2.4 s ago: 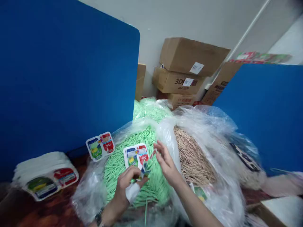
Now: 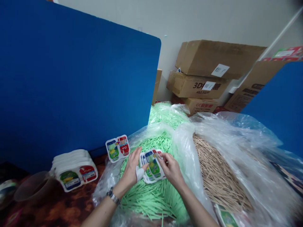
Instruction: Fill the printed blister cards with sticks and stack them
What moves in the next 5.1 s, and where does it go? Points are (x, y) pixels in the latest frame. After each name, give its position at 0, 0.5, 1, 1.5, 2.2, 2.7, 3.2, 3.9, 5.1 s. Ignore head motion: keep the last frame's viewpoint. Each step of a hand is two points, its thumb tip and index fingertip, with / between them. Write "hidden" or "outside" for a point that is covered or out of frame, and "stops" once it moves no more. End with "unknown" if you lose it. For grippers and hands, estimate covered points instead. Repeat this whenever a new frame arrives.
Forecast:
printed green and red blister card: (152, 165) (120, 150) (119, 147) stops
printed green and red blister card: (153, 164) (153, 164) (155, 165) (158, 166) (181, 192) (182, 201) (189, 201) (187, 201) (238, 173)
bunch of brown sticks: hidden hidden hidden hidden hidden hidden hidden (225, 186) (236, 200)
left hand: (146, 163)/(143, 148) (123, 140)/(122, 146) (137, 156)/(139, 151) unknown
right hand: (160, 158)/(159, 157) (159, 164)/(157, 157) (162, 158)/(164, 155) (165, 164)/(160, 163) (184, 187)/(182, 191) (233, 191)/(227, 186) (224, 190)/(221, 187) (226, 193)/(222, 188) (236, 193)/(229, 195)

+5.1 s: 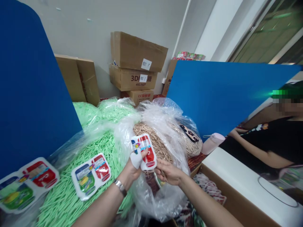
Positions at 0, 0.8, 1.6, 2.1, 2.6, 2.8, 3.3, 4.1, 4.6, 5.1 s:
printed green and red blister card: (143, 151) (129, 182) (121, 182) (98, 189) (73, 193) (71, 194) (71, 196) (72, 193) (78, 185) (80, 184)
bunch of brown sticks: (156, 168) (146, 157) (127, 177) hidden hidden hidden hidden hidden hidden hidden
bunch of green sticks: hidden hidden hidden hidden hidden hidden hidden (111, 213) (96, 219) (88, 221)
left hand: (150, 151)/(149, 149) (132, 186)/(130, 191) (123, 186)/(119, 190) (100, 195)/(103, 192) (67, 206)/(54, 222) (67, 207)/(63, 213) (68, 210)/(67, 211) (70, 206)/(59, 220) (80, 185)/(84, 178) (82, 185)/(86, 178)
right hand: (155, 163)/(154, 166) (144, 155)/(140, 155) (127, 172)/(120, 158) (93, 186)/(106, 187) (104, 221)/(100, 221) outside (113, 211)/(112, 214) (119, 210)/(118, 211) outside outside

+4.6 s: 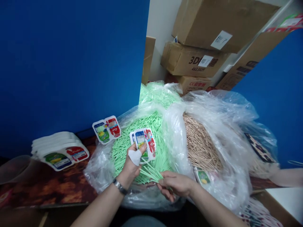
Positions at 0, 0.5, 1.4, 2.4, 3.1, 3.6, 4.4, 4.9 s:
printed green and red blister card: (144, 144) (147, 144) (134, 143) (138, 146) (149, 157) (148, 154) (115, 131) (106, 130)
printed green and red blister card: (136, 138) (136, 138) (136, 138) (136, 138) (136, 138) (136, 138) (136, 138) (142, 143)
bunch of green sticks: (152, 173) (149, 171) (155, 173) (163, 158) (166, 146) (151, 148) hidden hidden
left hand: (147, 144)/(147, 141) (151, 145)/(150, 141) (136, 151)/(135, 148) (139, 156)/(135, 160) (149, 162)/(145, 169) (148, 161)/(148, 162) (116, 132)/(114, 129) (103, 130)/(100, 131)
right hand: (157, 183)/(159, 189) (149, 174)/(151, 179) (159, 173)/(157, 174) (162, 155)/(160, 156) (162, 145)/(155, 146) (163, 143)/(159, 138) (156, 150)/(155, 143) (146, 134)/(150, 131)

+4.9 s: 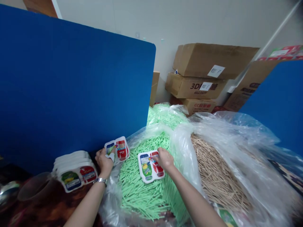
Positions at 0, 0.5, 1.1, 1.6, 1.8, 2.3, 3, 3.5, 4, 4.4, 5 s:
printed green and red blister card: (151, 166) (155, 162) (157, 177) (157, 175) (149, 177) (175, 191) (181, 193) (228, 188) (247, 179) (208, 180) (213, 192)
bunch of brown sticks: hidden hidden hidden hidden hidden hidden (215, 187) (229, 190) (231, 209) (220, 203) (235, 181)
right hand: (155, 156)/(158, 153) (161, 150)/(161, 151) (161, 165)/(158, 168) (165, 173)/(160, 170) (181, 176)/(175, 171) (220, 188)/(217, 186) (219, 189)/(216, 190) (225, 182)/(226, 192) (218, 195)/(215, 198) (216, 194)/(222, 200) (236, 179)/(226, 180)

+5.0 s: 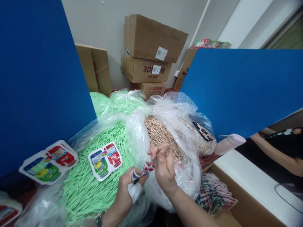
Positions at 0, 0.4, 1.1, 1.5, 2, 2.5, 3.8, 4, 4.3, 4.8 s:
printed green and red blister card: (143, 172) (137, 169) (72, 198) (55, 187) (58, 189) (59, 179) (70, 184) (71, 186) (78, 186) (65, 199)
bunch of brown sticks: (161, 153) (145, 164) hidden hidden hidden hidden hidden hidden hidden hidden
bunch of green sticks: hidden hidden hidden hidden hidden (108, 193) (102, 168) (108, 172) (116, 147) (93, 169)
left hand: (146, 176)/(142, 180) (141, 175)/(139, 175) (97, 189)/(88, 197) (73, 193)/(59, 207) (78, 193)/(66, 205) (78, 186)/(66, 200) (90, 183)/(80, 197) (90, 186)/(81, 199) (94, 190)/(88, 202) (92, 188)/(90, 197)
right hand: (162, 151)/(156, 154) (152, 160)/(151, 143) (102, 178)/(97, 178) (103, 220)/(106, 201) (110, 202)/(110, 202) (110, 194)/(110, 197) (100, 173)/(101, 180) (103, 165)/(103, 170) (113, 147)/(110, 148) (89, 174)/(87, 165)

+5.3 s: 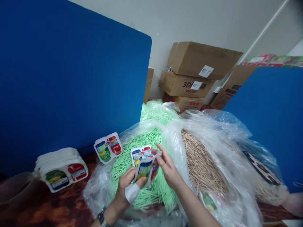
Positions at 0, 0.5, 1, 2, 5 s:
printed green and red blister card: (147, 170) (135, 165) (109, 147) stops
printed green and red blister card: (142, 155) (142, 155) (144, 161) (151, 169) (163, 184)
left hand: (144, 177)/(144, 176) (132, 164)/(130, 161) (110, 146)/(105, 144) (153, 165)/(148, 158) (171, 194)/(164, 192)
right hand: (159, 156)/(157, 148) (149, 162)/(148, 155) (150, 156)/(154, 153) (158, 164)/(152, 161) (211, 181)/(203, 176)

